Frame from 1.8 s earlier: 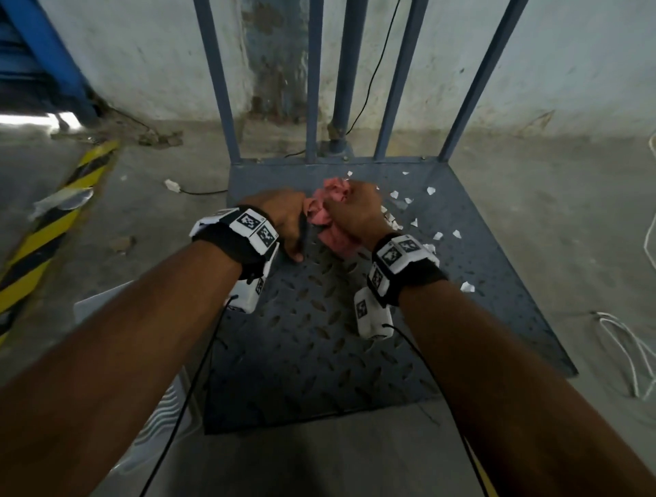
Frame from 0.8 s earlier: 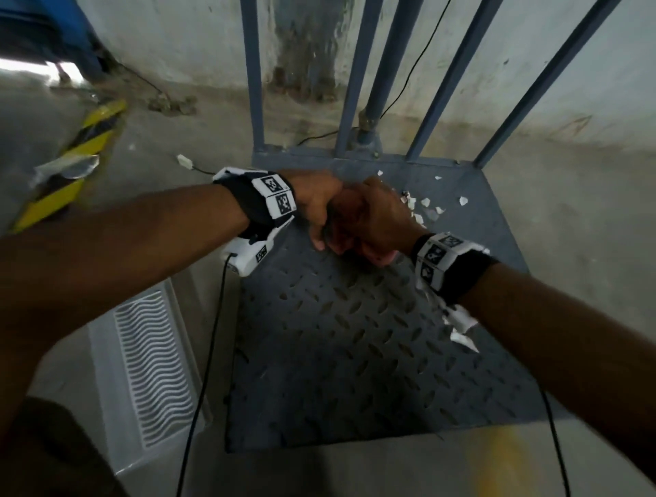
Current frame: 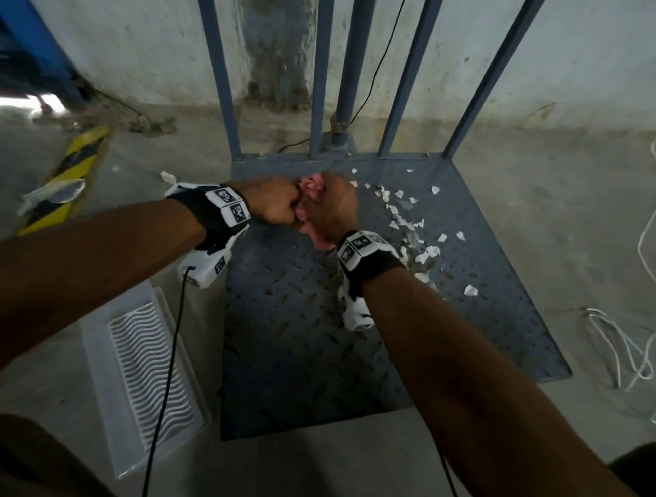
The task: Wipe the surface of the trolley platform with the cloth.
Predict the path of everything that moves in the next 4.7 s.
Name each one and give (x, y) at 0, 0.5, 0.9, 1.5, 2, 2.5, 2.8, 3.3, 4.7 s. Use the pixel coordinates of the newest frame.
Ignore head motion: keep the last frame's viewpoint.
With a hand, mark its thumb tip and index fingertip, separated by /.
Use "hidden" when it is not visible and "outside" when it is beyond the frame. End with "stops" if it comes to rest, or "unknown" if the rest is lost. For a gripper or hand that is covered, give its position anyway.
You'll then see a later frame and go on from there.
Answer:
pink cloth: (313, 205) (309, 182) (357, 188) (368, 181) (335, 210) (340, 234) (387, 234) (394, 272) (422, 309)
left hand: (304, 223)/(300, 211) (307, 229)/(308, 205) (312, 231)/(309, 199) (309, 221)/(309, 189) (312, 219)/(311, 205) (313, 245)/(303, 237) (314, 260)/(315, 242) (342, 276)/(339, 248) (359, 290)/(353, 270)
right hand: (303, 195)/(315, 191) (305, 170)/(309, 169) (352, 172)/(358, 174) (358, 166)/(367, 168) (324, 208)/(337, 197) (325, 223)/(342, 220) (372, 219)/(382, 221) (384, 267)/(396, 266) (420, 304)/(428, 291)

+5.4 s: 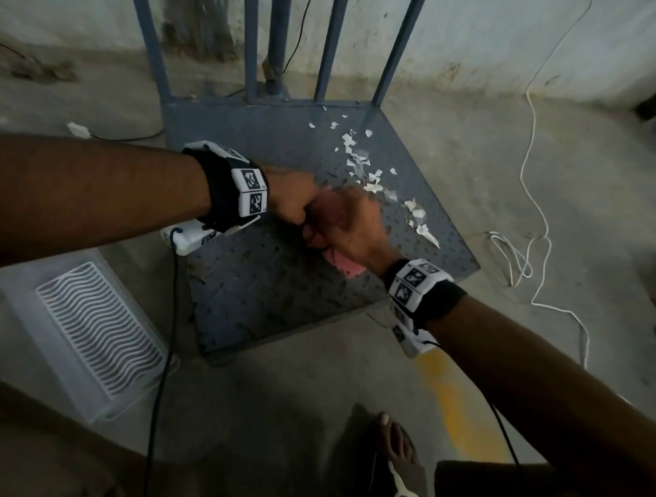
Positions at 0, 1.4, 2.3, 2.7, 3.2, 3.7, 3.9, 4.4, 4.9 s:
pink cloth: (329, 225) (317, 166) (320, 137) (320, 141) (288, 135) (282, 128) (319, 126) (304, 118) (320, 111)
left hand: (298, 215)/(291, 211) (279, 169)/(264, 152) (267, 178)/(264, 138) (265, 191)/(266, 137) (263, 166)/(262, 139) (278, 181)/(262, 147) (276, 165)/(276, 119) (278, 165)/(277, 132) (280, 165)/(285, 130)
right hand: (316, 216)/(326, 206) (308, 158)/(316, 162) (312, 129)/(321, 131) (311, 136)/(321, 138) (284, 132)/(292, 130) (268, 120)/(282, 123) (310, 112)/(320, 128) (290, 112)/(307, 116) (311, 109)/(318, 106)

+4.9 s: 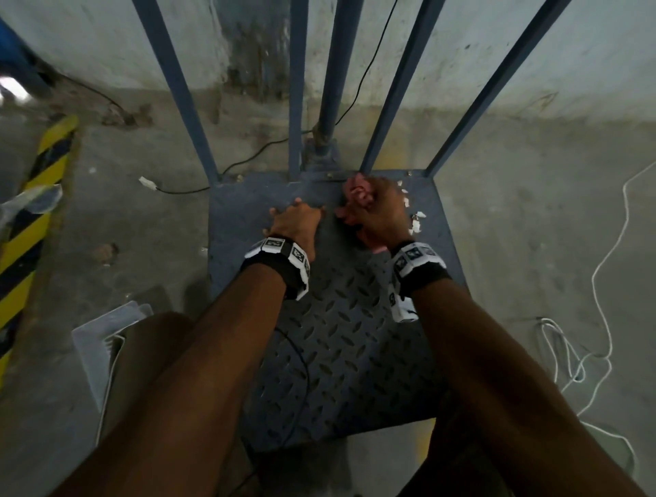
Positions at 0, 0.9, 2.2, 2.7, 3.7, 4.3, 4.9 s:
pink cloth: (358, 202) (352, 210) (390, 266) (365, 298) (384, 332) (387, 332) (400, 337)
left hand: (308, 258)/(321, 214) (308, 263)/(322, 217) (337, 328)/(337, 258) (332, 320)/(340, 265) (356, 347)/(357, 284) (351, 352)/(357, 287) (351, 343)/(357, 285)
right hand: (348, 202)/(358, 194) (339, 210)/(355, 208) (375, 258)/(388, 265) (348, 310)/(363, 297) (367, 334)/(385, 324) (371, 338)/(387, 324) (385, 339)/(404, 333)

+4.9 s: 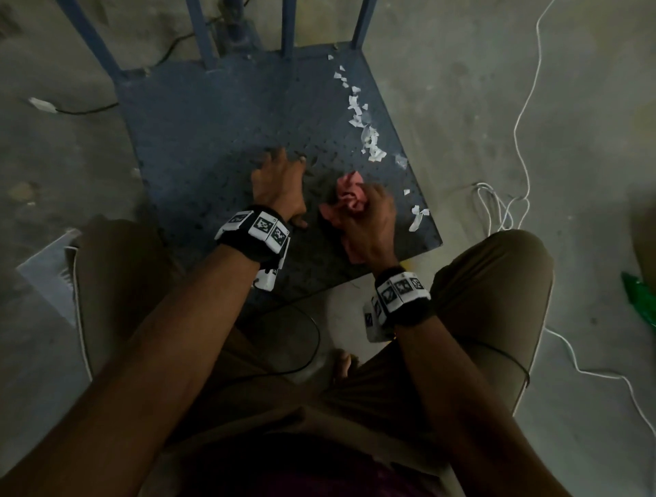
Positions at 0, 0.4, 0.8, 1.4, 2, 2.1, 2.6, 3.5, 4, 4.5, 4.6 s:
pink cloth: (346, 202) (382, 193) (376, 184) (353, 170) (368, 198) (394, 193) (357, 177) (367, 147) (332, 150) (381, 126) (353, 129)
left hand: (303, 218)/(300, 165) (307, 228)/(299, 163) (307, 228)/(300, 164) (305, 222)/(299, 165) (305, 215)/(304, 167) (308, 225)/(307, 173) (305, 210)/(305, 185) (304, 198)/(296, 145) (307, 196)/(293, 139) (300, 177)/(291, 144) (296, 170)/(291, 142)
right hand: (333, 207)/(350, 199) (372, 189)/(385, 186) (357, 178)/(371, 186) (335, 172)/(351, 167) (351, 199)/(365, 197) (381, 181)/(392, 194) (352, 177)/(360, 172) (347, 148)/(361, 146) (321, 154)/(331, 145) (376, 120)/(382, 123) (334, 130)/(349, 120)

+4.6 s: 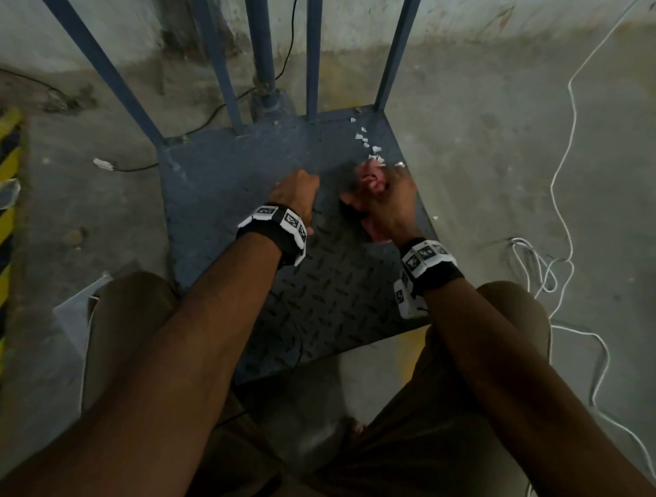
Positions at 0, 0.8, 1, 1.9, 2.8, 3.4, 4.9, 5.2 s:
pink cloth: (369, 190) (336, 183) (370, 167) (383, 148) (373, 134) (386, 128) (334, 194) (391, 195)
left hand: (310, 228)/(307, 201) (313, 207)/(310, 187) (312, 204)/(310, 180) (310, 206)/(307, 173) (309, 204)/(309, 175) (310, 207)/(310, 175) (304, 196)/(304, 182) (319, 240)/(304, 185)
right hand: (349, 192)/(366, 181) (327, 182)/(338, 178) (348, 166)/(370, 167) (363, 139)/(386, 146) (358, 128)/(373, 126) (369, 113)/(388, 121) (328, 196)/(339, 187) (378, 190)/(390, 192)

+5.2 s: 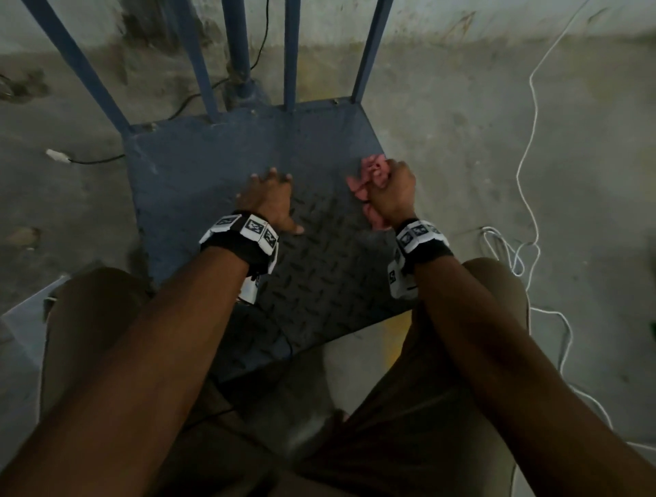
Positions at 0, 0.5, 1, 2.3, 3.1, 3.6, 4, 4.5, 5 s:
pink cloth: (372, 182) (352, 208) (336, 228) (350, 243) (382, 244) (381, 247) (428, 273) (334, 228) (217, 184)
left hand: (301, 229)/(284, 175) (296, 233)/(309, 203) (300, 246)/(309, 214) (317, 258)/(315, 226) (325, 265)/(321, 228) (324, 271)/(322, 234) (330, 274)/(324, 234) (308, 263)/(316, 220) (229, 194)/(217, 168)
right hand: (359, 177)/(371, 180) (340, 207)/(353, 205) (333, 225)/(343, 217) (343, 239)/(354, 233) (381, 240)/(387, 243) (374, 247)/(384, 246) (424, 256)/(438, 266) (325, 230)/(335, 218) (255, 149)/(211, 151)

